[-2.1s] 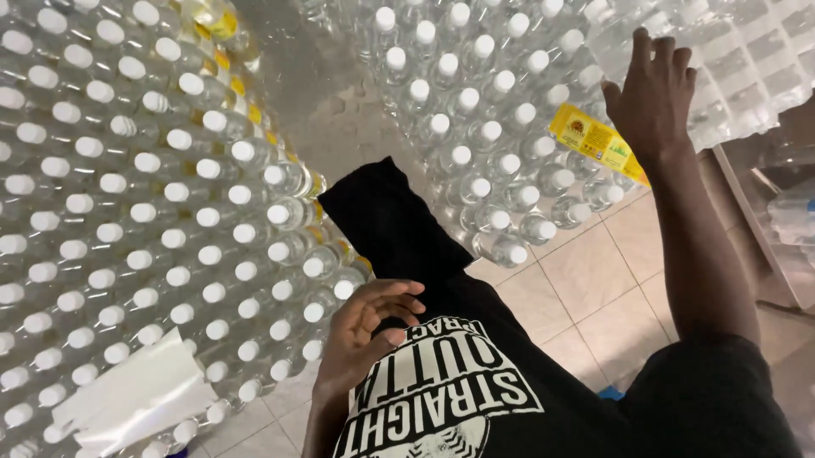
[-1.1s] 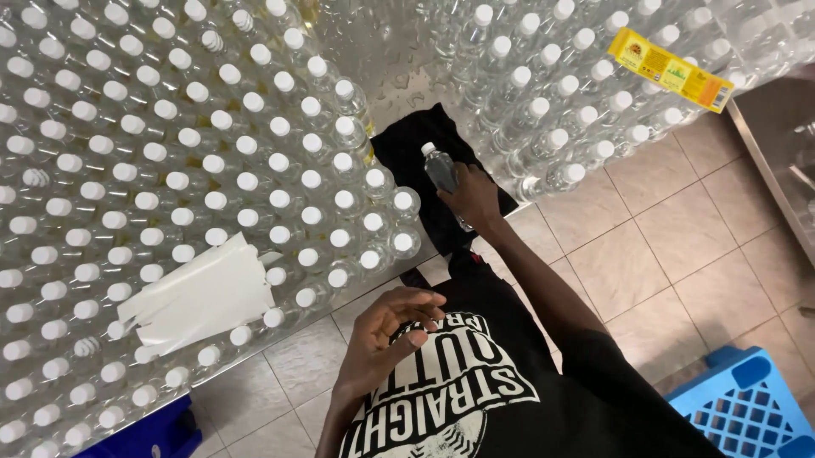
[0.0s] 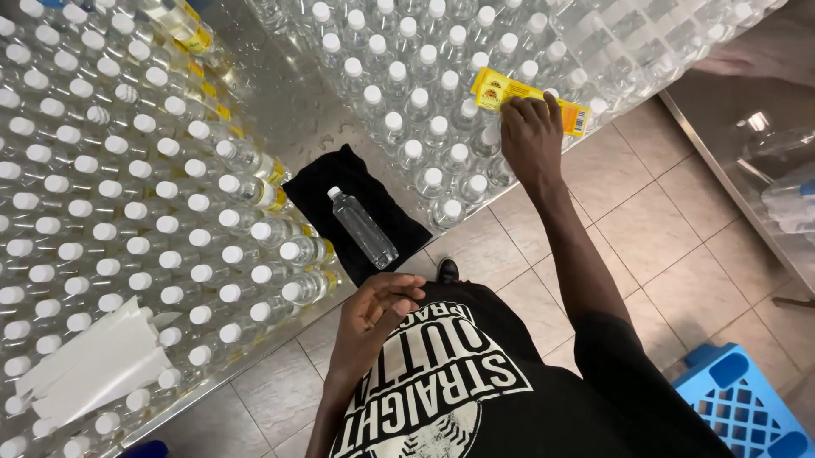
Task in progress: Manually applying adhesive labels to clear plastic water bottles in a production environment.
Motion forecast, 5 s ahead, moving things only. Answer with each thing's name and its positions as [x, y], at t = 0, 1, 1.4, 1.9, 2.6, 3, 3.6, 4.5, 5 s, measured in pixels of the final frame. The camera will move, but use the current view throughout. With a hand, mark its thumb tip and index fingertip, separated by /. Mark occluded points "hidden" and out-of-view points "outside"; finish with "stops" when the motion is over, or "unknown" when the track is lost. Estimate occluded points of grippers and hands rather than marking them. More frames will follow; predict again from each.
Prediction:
yellow adhesive label: [525, 100] [405, 217] [403, 245] [354, 235] [389, 230] [372, 250] [343, 281] [361, 250] [369, 246]
white label backing strip: hidden hidden hidden hidden hidden hidden [319, 275] [88, 355] [86, 358]
left hand: [406, 302]/[412, 282] [392, 227]/[386, 211] [391, 238]/[390, 222] [308, 227]/[290, 204] [364, 276]/[375, 242] [363, 274]/[357, 228] [278, 280]/[306, 260] [50, 377]/[29, 382] [370, 266]/[357, 242]
right hand: [510, 110]/[506, 109] [404, 222]/[405, 196] [398, 228]/[398, 225] [427, 238]/[423, 232] [418, 211]/[418, 210] [362, 263]/[359, 254] [346, 270]/[343, 265] [391, 233]/[387, 224] [358, 270]/[354, 235]

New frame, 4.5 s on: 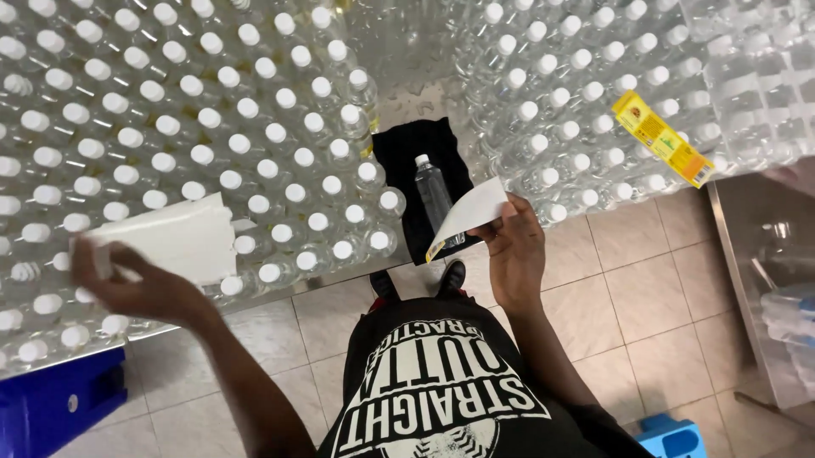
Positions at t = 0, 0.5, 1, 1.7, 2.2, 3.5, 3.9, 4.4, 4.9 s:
clear water bottle with white cap: [434, 200] [434, 200] [434, 200] [434, 200] [434, 200] [434, 200] [457, 182] [451, 220] [436, 230]
yellow adhesive label: [467, 216] [476, 216] [462, 208] [448, 221] [443, 221] [441, 220] [466, 222] [489, 230] [473, 259]
left hand: [125, 240]/[100, 237] [464, 236]/[454, 208] [452, 220]/[440, 206] [438, 220]/[429, 225] [434, 219]/[427, 226] [436, 218]/[422, 221] [432, 234]/[421, 217] [446, 202]/[422, 179] [467, 229]/[438, 199]
right hand: [508, 209]/[501, 200] [472, 234]/[473, 200] [496, 224]/[480, 221] [464, 211]/[466, 214] [460, 214]/[461, 213] [450, 219]/[460, 210] [480, 230]/[498, 201] [485, 250]/[530, 198] [451, 271]/[486, 216]

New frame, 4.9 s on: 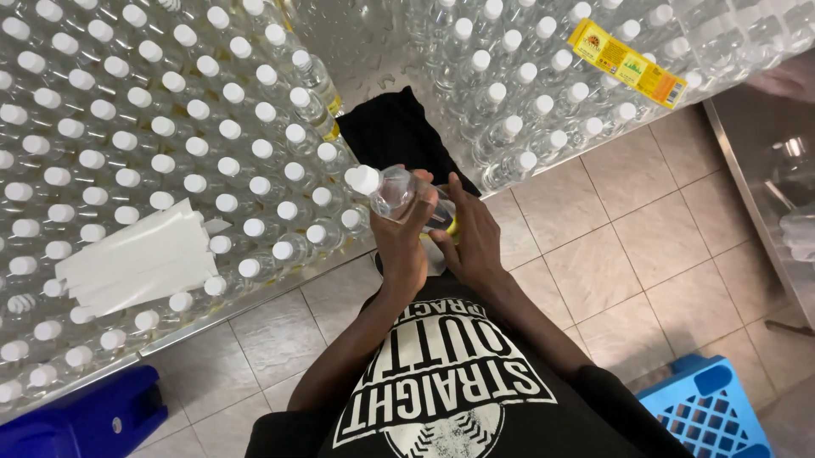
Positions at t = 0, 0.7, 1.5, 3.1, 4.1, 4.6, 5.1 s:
clear water bottle with white cap: [405, 198] [443, 235] [472, 206] hidden outside stops
yellow adhesive label: [447, 221] [382, 221] [425, 209] hidden outside stops
clear water bottle with white cap: hidden hidden hidden hidden hidden outside [403, 177]
left hand: [434, 192]/[403, 168] [465, 267]/[439, 198] [452, 217]/[422, 178] [281, 265]/[263, 261] [318, 284]/[319, 276] [318, 257]/[322, 248] [339, 307]/[349, 297]
right hand: [428, 238]/[454, 177] [428, 254]/[464, 215] [438, 244]/[440, 173] unknown

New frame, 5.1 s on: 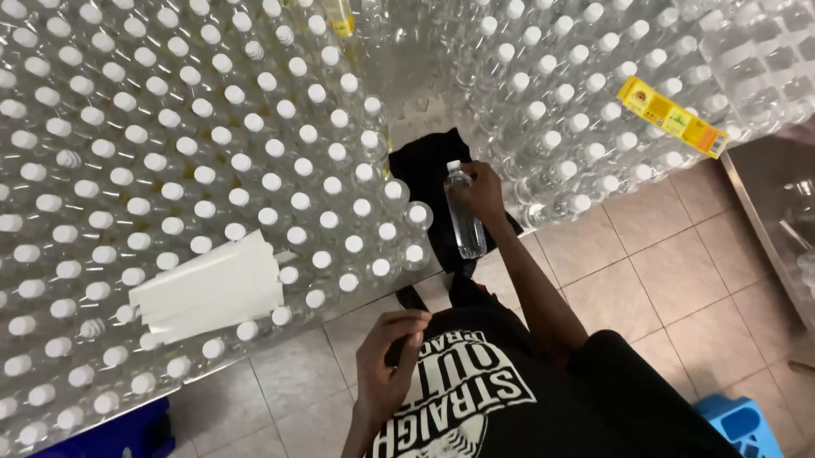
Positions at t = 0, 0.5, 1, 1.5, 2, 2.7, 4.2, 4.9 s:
yellow adhesive label: hidden hidden [666, 114] [607, 148] [571, 195] [566, 230] [536, 216] [552, 184]
left hand: [417, 334]/[426, 325] [479, 308]/[488, 299] [557, 280]/[564, 267] [565, 208]/[554, 176] [568, 200]/[560, 189] [562, 213]/[563, 203] [514, 215]/[524, 202] [160, 294]/[161, 281]
right hand: [447, 188]/[461, 166] [469, 177]/[478, 150] [664, 133]/[656, 116] [628, 164]/[638, 141] [570, 210]/[589, 181] [566, 209]/[566, 202] [537, 219]/[525, 212] [602, 186]/[585, 184]

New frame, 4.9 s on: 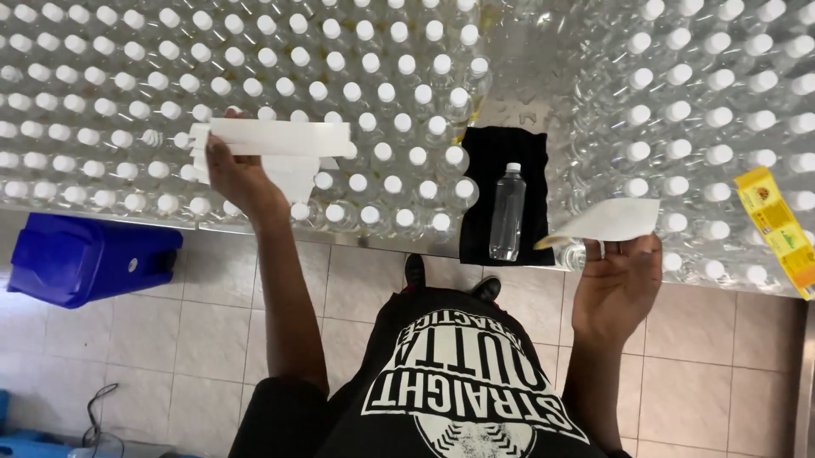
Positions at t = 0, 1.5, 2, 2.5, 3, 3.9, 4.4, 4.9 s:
clear water bottle with white cap: [507, 214] [507, 214] [507, 214] [507, 214] [507, 214] [539, 217] [494, 212] [474, 234]
yellow adhesive label: [601, 223] [541, 232] [520, 234] [518, 235] [513, 235] [573, 267] [547, 242] [500, 281]
white label backing strip: [278, 137] [256, 145] stops
left hand: [209, 131]/[216, 122] [512, 237]/[502, 225] [502, 233]/[491, 233] [499, 232]/[490, 233] [496, 232]/[486, 234] [507, 234]/[496, 195] [509, 214]/[478, 176] [494, 245]/[479, 199]
right hand: [649, 248]/[634, 240] [552, 239]/[545, 241] [529, 236]/[531, 237] [523, 237]/[526, 239] [518, 236]/[522, 238] [542, 281]/[570, 245] [488, 269]/[533, 241] [481, 284]/[504, 237]

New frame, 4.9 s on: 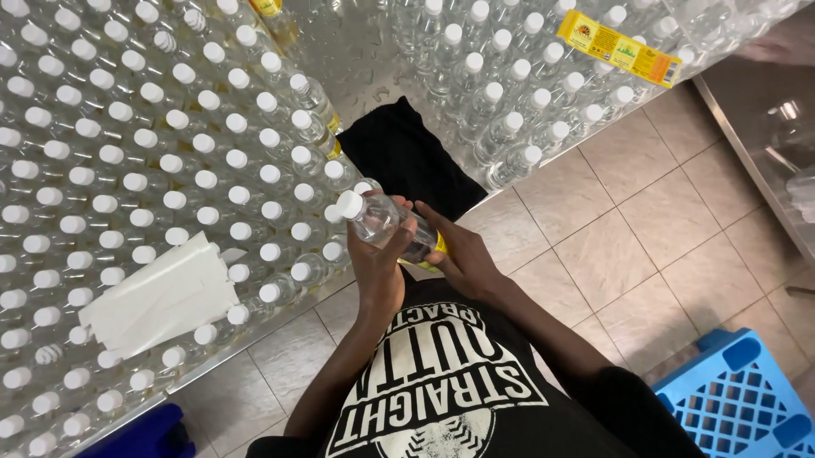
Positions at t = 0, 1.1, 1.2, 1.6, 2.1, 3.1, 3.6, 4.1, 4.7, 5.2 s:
clear water bottle with white cap: [388, 225] [463, 242] [452, 244] [437, 157] [304, 6] [271, 8] stops
yellow adhesive label: [433, 249] [413, 234] [414, 246] [405, 197] [314, 37] [284, 30] stops
clear water bottle with white cap: hidden hidden hidden hidden hidden hidden hidden [407, 159] [429, 191] [462, 173]
left hand: [413, 221]/[375, 192] [442, 265]/[408, 209] [449, 266]/[416, 210] [442, 231]/[405, 182] [378, 201]/[340, 174] [388, 184]/[374, 152] [375, 209]/[360, 178] [378, 260]/[368, 228] [419, 275]/[418, 247] [489, 243]/[490, 219]
right hand: [429, 259]/[423, 206] [415, 277]/[450, 217] [416, 281]/[434, 214] [426, 211]/[412, 138] [301, 36]/outside unknown

